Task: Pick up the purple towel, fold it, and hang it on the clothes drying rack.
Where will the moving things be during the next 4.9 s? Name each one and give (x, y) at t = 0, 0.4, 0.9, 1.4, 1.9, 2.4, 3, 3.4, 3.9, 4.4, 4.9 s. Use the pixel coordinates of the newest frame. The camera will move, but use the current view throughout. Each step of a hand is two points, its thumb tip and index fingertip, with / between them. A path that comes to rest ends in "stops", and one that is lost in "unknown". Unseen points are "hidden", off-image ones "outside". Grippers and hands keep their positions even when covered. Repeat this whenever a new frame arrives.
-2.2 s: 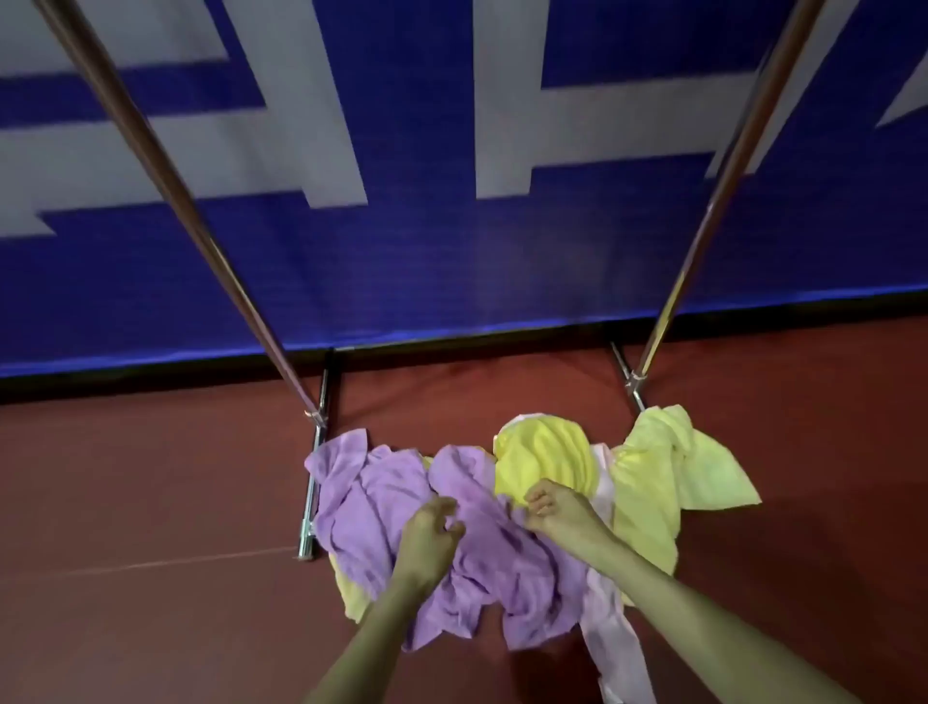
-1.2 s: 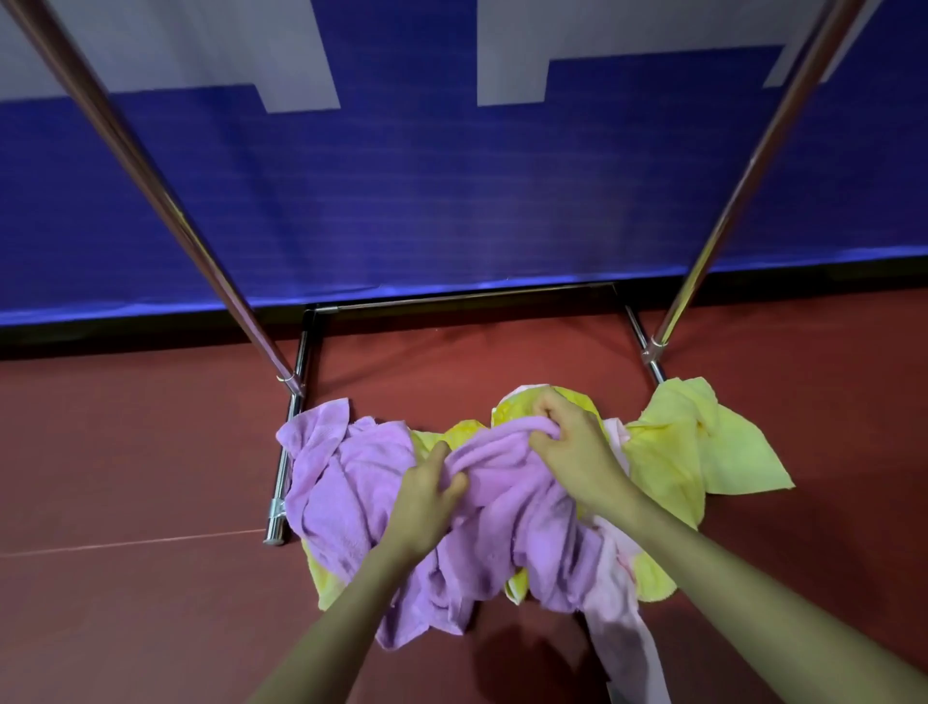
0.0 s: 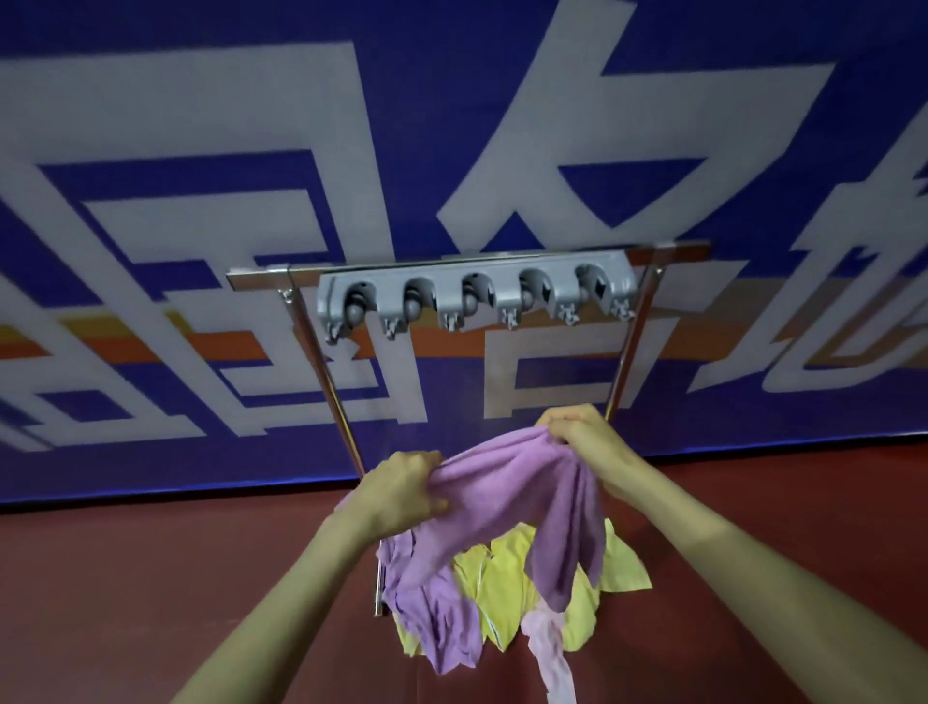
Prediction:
purple towel: (515, 501) (485, 488) (461, 487) (452, 510) (459, 517) (492, 518) (523, 440) (488, 474) (465, 532) (458, 521) (440, 524)
left hand: (445, 493)/(432, 480) (361, 489)/(349, 502) (350, 388)/(365, 383) (457, 360)/(462, 365) (468, 380)/(484, 394) (468, 495)/(458, 494) (400, 486)/(404, 492) (385, 418)/(401, 421) (449, 401)/(477, 398) (439, 433)/(467, 414) (416, 400)/(440, 400)
right hand: (553, 436)/(538, 443) (557, 402)/(549, 406) (534, 441)/(544, 430) (489, 477)/(481, 465) (482, 403)/(473, 395) (509, 333)/(516, 341) (599, 252)/(604, 261) (572, 311)/(572, 322) (473, 402)/(472, 403) (471, 425)/(439, 404) (461, 457)/(478, 454)

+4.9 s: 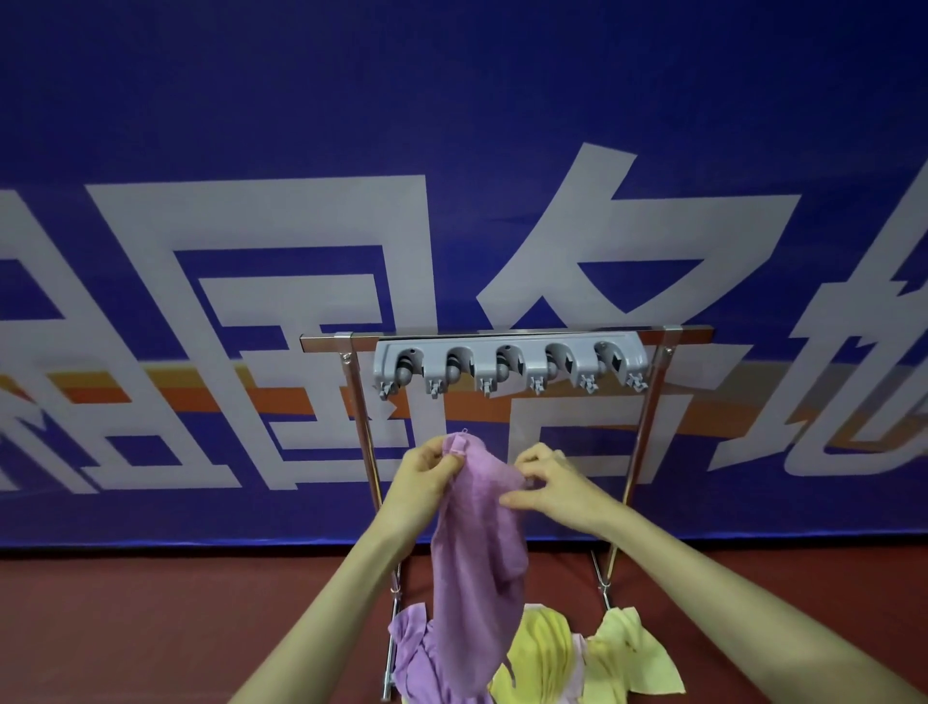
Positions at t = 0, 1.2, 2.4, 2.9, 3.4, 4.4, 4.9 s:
purple towel: (478, 559) (515, 529) (486, 546) (472, 535) (496, 537) (500, 511) (505, 487)
left hand: (461, 448)/(482, 449) (446, 453)/(441, 457) (450, 421)/(439, 427) (462, 420)/(450, 427) (471, 424)/(462, 431) (477, 426)/(471, 442) (515, 482)/(514, 493)
right hand: (497, 502)/(511, 501) (543, 432)/(564, 440) (548, 479)/(497, 475) (504, 454)/(511, 449) (482, 421)/(498, 422) (502, 381)/(523, 382) (511, 336)/(530, 334)

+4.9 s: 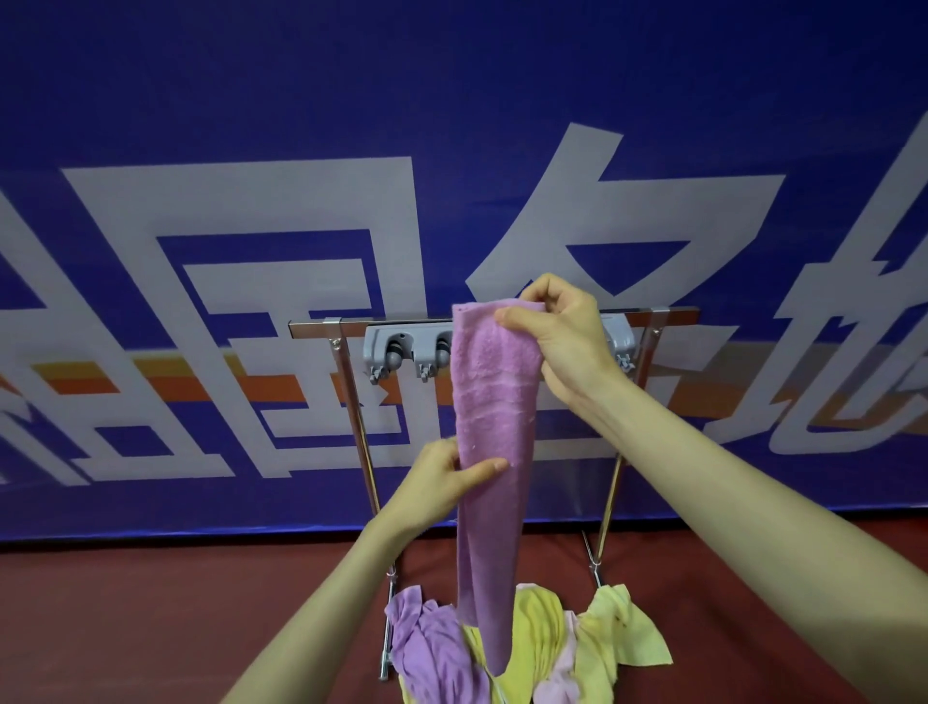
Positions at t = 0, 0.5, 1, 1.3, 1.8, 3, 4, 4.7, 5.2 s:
purple towel: (493, 464) (511, 440) (479, 454) (463, 474) (477, 489) (413, 473) (403, 446) (375, 439) (375, 439)
left hand: (503, 460)/(503, 470) (499, 502)/(501, 515) (471, 436)/(485, 430) (499, 401)/(504, 401) (481, 454)/(473, 440) (362, 422)/(380, 436) (363, 391)/(361, 397) (354, 432)/(369, 431) (446, 431)/(465, 431)
right hand: (497, 315)/(516, 313) (538, 260)/(568, 257) (586, 301)/(601, 287) (543, 388)/(526, 365) (504, 448)/(507, 461) (418, 428)/(405, 405) (399, 401)/(383, 391) (445, 419)/(437, 419) (551, 404)/(537, 407)

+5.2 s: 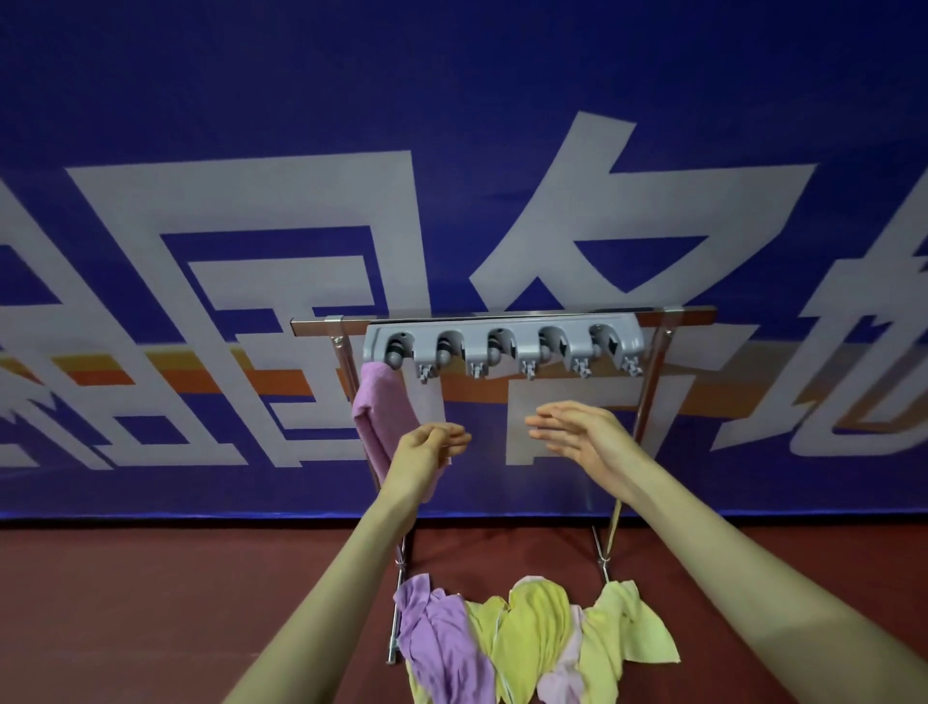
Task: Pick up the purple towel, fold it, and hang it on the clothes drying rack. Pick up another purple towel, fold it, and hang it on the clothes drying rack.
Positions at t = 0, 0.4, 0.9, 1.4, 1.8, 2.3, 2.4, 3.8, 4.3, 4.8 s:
purple towel: (442, 643) (442, 643) (442, 643) (442, 643) (442, 643) (457, 625) (464, 624) (545, 546) (524, 507) (465, 485)
left hand: (442, 437)/(462, 437) (467, 481)/(484, 484) (453, 588)/(464, 587) (462, 657)/(457, 633) (470, 650)/(472, 654) (484, 596)/(483, 600) (484, 593)/(483, 597) (480, 497)/(475, 499) (517, 440)/(527, 444) (477, 436)/(469, 434)
right hand: (550, 412)/(536, 414) (557, 474)/(545, 474) (515, 577)/(508, 574) (507, 627)/(506, 622) (503, 646)/(501, 641) (490, 639)/(489, 632) (490, 636)/(490, 617) (520, 443)/(505, 439) (512, 371)/(511, 395) (493, 372)/(495, 379)

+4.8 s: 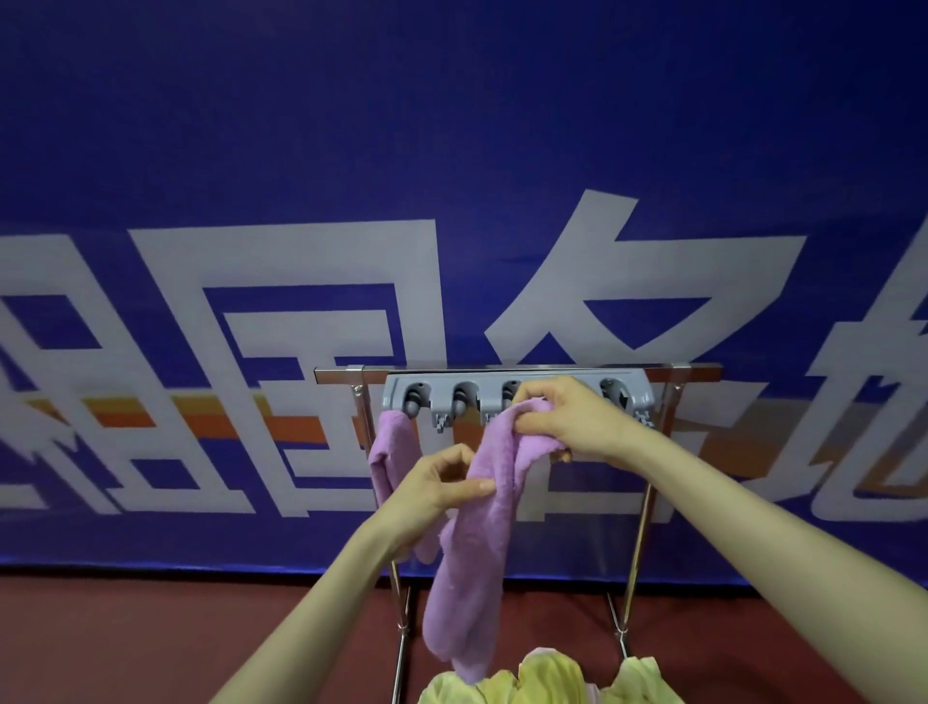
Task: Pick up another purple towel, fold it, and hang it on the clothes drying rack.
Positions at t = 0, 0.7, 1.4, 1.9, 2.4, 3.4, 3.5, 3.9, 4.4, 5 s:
purple towel: (478, 537) (473, 564) (520, 566) (498, 557) (507, 566) (521, 589) (527, 595) (504, 603) (475, 552) (501, 559)
left hand: (494, 485)/(487, 482) (448, 470)/(422, 467) (403, 462)/(399, 474) (392, 434)/(399, 437) (391, 440)/(407, 450) (495, 459)/(523, 454) (497, 462)/(528, 455) (483, 477)/(503, 475) (431, 463)/(454, 464) (423, 483)/(450, 476)
right hand: (511, 422)/(513, 428) (521, 429)/(559, 449) (588, 458)/(588, 462) (609, 463)/(602, 467) (601, 483)/(592, 493) (510, 464)/(522, 473) (505, 462)/(522, 475) (507, 472)/(528, 487) (541, 494)/(555, 509) (541, 459)/(555, 458)

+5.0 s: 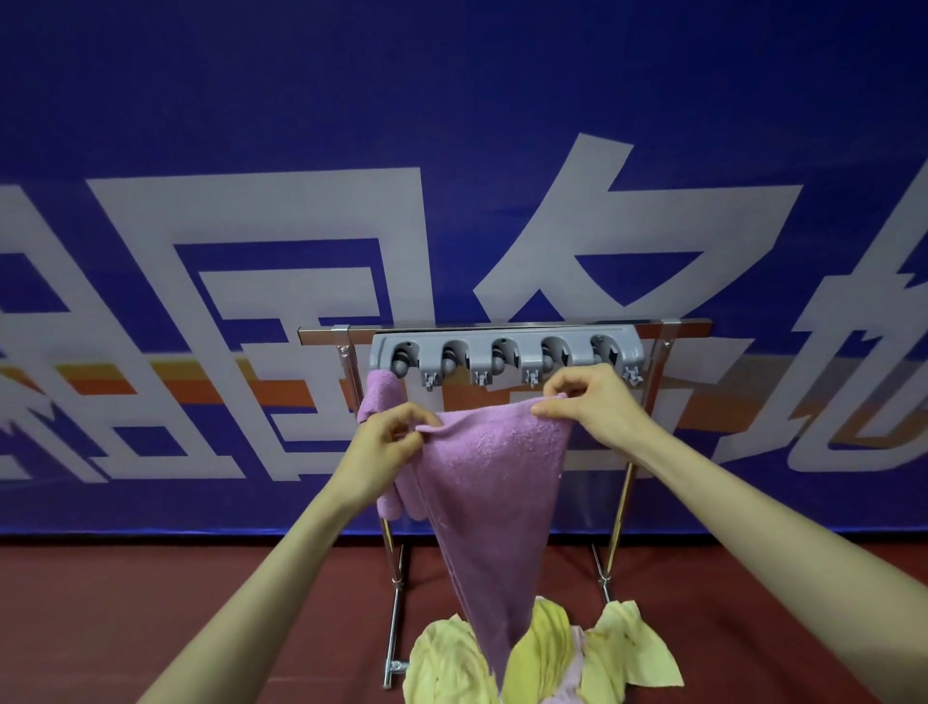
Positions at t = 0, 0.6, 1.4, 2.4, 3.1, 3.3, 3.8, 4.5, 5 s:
purple towel: (493, 508) (515, 512) (493, 524) (493, 530) (509, 523) (504, 505) (511, 442) (494, 465) (497, 482)
left hand: (413, 438)/(441, 431) (453, 428)/(439, 437) (446, 416)/(436, 415) (477, 414)/(467, 407) (479, 414)/(465, 397) (497, 441)/(482, 407) (510, 511)/(493, 510) (479, 453)/(491, 464) (490, 389)/(498, 407)
right hand: (532, 411)/(547, 410) (543, 404)/(543, 393) (557, 442)/(507, 445) (503, 435)/(503, 429) (507, 399)/(502, 387) (508, 374)/(502, 361) (544, 251)/(551, 239) (576, 283)/(584, 277) (551, 403)/(540, 400)

